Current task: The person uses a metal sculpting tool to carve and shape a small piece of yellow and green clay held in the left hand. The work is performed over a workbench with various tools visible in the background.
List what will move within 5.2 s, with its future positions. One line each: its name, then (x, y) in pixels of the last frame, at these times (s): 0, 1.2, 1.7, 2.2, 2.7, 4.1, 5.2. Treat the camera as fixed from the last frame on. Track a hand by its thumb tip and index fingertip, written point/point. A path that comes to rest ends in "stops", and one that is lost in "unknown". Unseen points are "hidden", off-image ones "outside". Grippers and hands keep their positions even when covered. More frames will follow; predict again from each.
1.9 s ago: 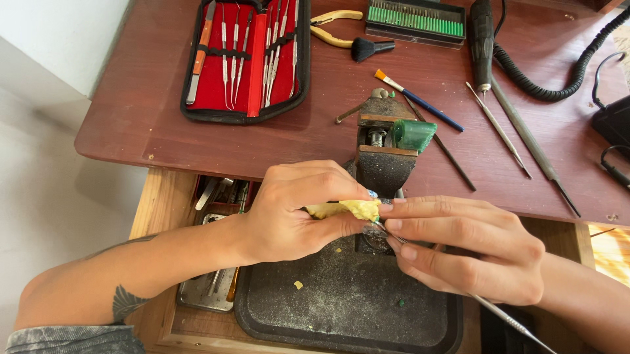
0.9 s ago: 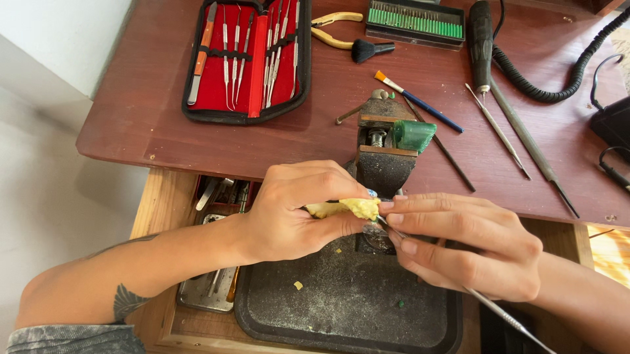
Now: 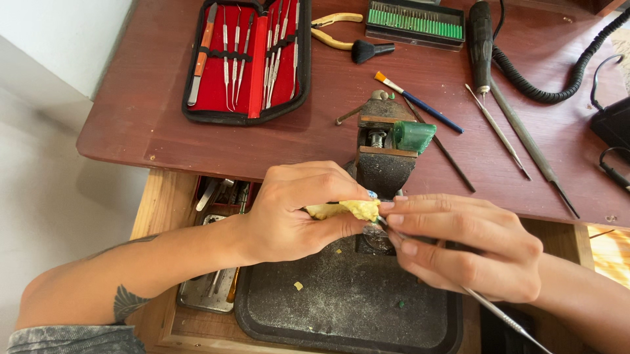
yellow dental model with green wax: (350, 209) (351, 214) (352, 213) (352, 213) (351, 213) (328, 223) (359, 258)
silver metal sculpting tool: (469, 290) (491, 238) (490, 243) (490, 242) (491, 237) (514, 231) (477, 305)
left hand: (373, 223)/(370, 202) (372, 230)/(370, 206) (372, 227)/(369, 203) (373, 227)/(369, 203) (371, 229)/(370, 202) (344, 229)/(310, 228) (374, 284)/(366, 235)
right hand: (399, 253)/(407, 250) (403, 242)/(422, 235) (403, 247)/(418, 241) (399, 245)/(419, 241) (402, 240)/(422, 235) (419, 233)/(440, 225) (402, 294)/(402, 283)

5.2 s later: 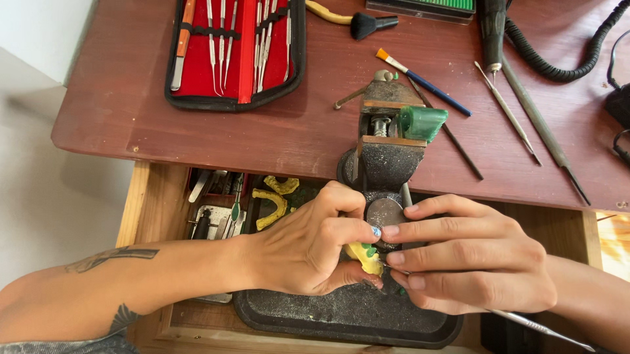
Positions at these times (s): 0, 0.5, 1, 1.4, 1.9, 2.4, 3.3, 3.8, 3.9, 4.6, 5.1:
silver metal sculpting tool: (492, 311) (486, 302) (501, 273) (501, 288) (496, 294) (495, 297) (506, 292) (484, 309) stops
left hand: (378, 282)/(370, 232) (379, 282)/(371, 235) (373, 277)/(372, 240) (370, 276)/(374, 236) (371, 278)/(374, 236) (372, 279)/(374, 236) (382, 279)/(379, 234) (375, 278)/(379, 231) (375, 276)/(379, 231) (374, 274)/(378, 232) (375, 268)/(378, 235)
right hand: (410, 297)/(409, 285) (403, 284)/(407, 272) (419, 275)/(422, 263) (408, 279)/(423, 271) (409, 280)/(418, 277) (407, 281)/(418, 279) (421, 279)/(429, 272) (401, 283)/(412, 288) (402, 288)/(410, 288) (399, 283)/(408, 279) (403, 285)/(414, 286)

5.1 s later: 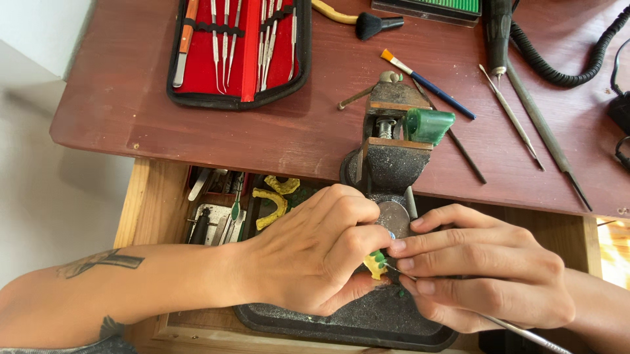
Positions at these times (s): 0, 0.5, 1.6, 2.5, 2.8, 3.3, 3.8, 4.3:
yellow dental model with green wax: (374, 263) (376, 264) (377, 264) (376, 263) (376, 261) (375, 261) (361, 255) (353, 236)
silver metal sculpting tool: (490, 317) (490, 317) (487, 318) (488, 321) (512, 296) (507, 307) (523, 286) (547, 315)
left hand: (378, 270)/(382, 237) (379, 272)/(385, 237) (383, 269)/(383, 238) (384, 270)/(384, 234) (389, 281)/(386, 230) (387, 273)/(385, 230) (370, 283)/(366, 231) (344, 266)/(379, 200)
right hand: (407, 288)/(419, 289) (417, 292)/(424, 289) (421, 291)/(425, 291) (420, 295)/(422, 291) (413, 278)/(437, 274) (418, 289)/(426, 280) (422, 263)/(445, 265) (437, 274)/(466, 283)

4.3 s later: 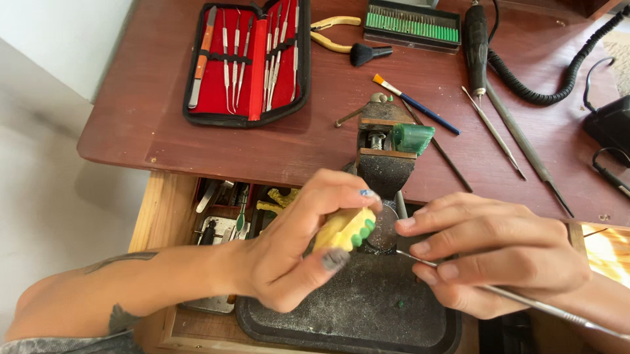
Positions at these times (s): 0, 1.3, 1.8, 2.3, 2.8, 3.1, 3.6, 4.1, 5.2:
yellow dental model with green wax: (345, 230) (373, 220) (373, 222) stops
silver metal sculpting tool: (514, 297) (483, 284) (483, 267) (478, 267) (475, 273) (476, 271) stops
left hand: (337, 255)/(367, 199) (369, 247)/(362, 234) (371, 248)/(364, 235) (369, 248)/(361, 236) (371, 249)/(360, 234) (372, 249)/(359, 234) (373, 251)/(361, 234) stops
right hand: (422, 268)/(445, 272) (408, 262)/(422, 257) (404, 254)/(420, 253) (402, 255)/(418, 257) (412, 266)/(416, 258) (407, 260)/(416, 260) (412, 263)/(419, 258) (412, 263)/(417, 258) (408, 258)/(420, 255)

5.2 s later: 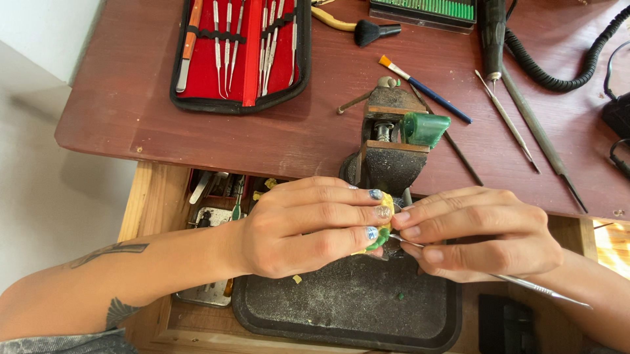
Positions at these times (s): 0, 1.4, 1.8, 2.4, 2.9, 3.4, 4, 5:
yellow dental model with green wax: (377, 224) (378, 224) (379, 225) (374, 223) (372, 221) (372, 220) (372, 221) (356, 248)
silver metal sculpting tool: (491, 272) (496, 273) (498, 271) (507, 259) (491, 265) (493, 271) (497, 263) (519, 269)
left hand: (381, 251)/(370, 236) (380, 253)/(364, 235) (382, 252)/(363, 237) (354, 257)/(362, 237) (358, 251)/(354, 238) (351, 250)/(355, 238) (355, 247)/(354, 238) (345, 242)/(371, 228)
right hand: (417, 259)/(430, 257) (415, 261)/(427, 259) (414, 257)/(428, 255) (414, 247)/(438, 247) (401, 255)/(415, 252) (399, 259)/(412, 253) (401, 258)/(413, 249) (415, 266)/(439, 260)

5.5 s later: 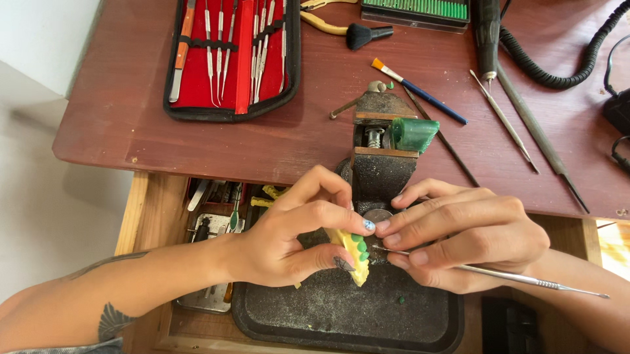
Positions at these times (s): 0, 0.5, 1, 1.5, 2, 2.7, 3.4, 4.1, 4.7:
silver metal sculpting tool: (490, 272) (483, 273) (485, 273) (484, 270) (488, 272) (492, 276) (497, 276) (503, 277) (504, 278)
left hand: (344, 256)/(366, 229) (345, 254)/(357, 225) (346, 254)/(358, 223) (346, 255)/(358, 224) (351, 264)/(363, 232) (351, 259)/(363, 232) (354, 262)/(364, 232) (357, 267)/(363, 231) (360, 269)/(364, 233)

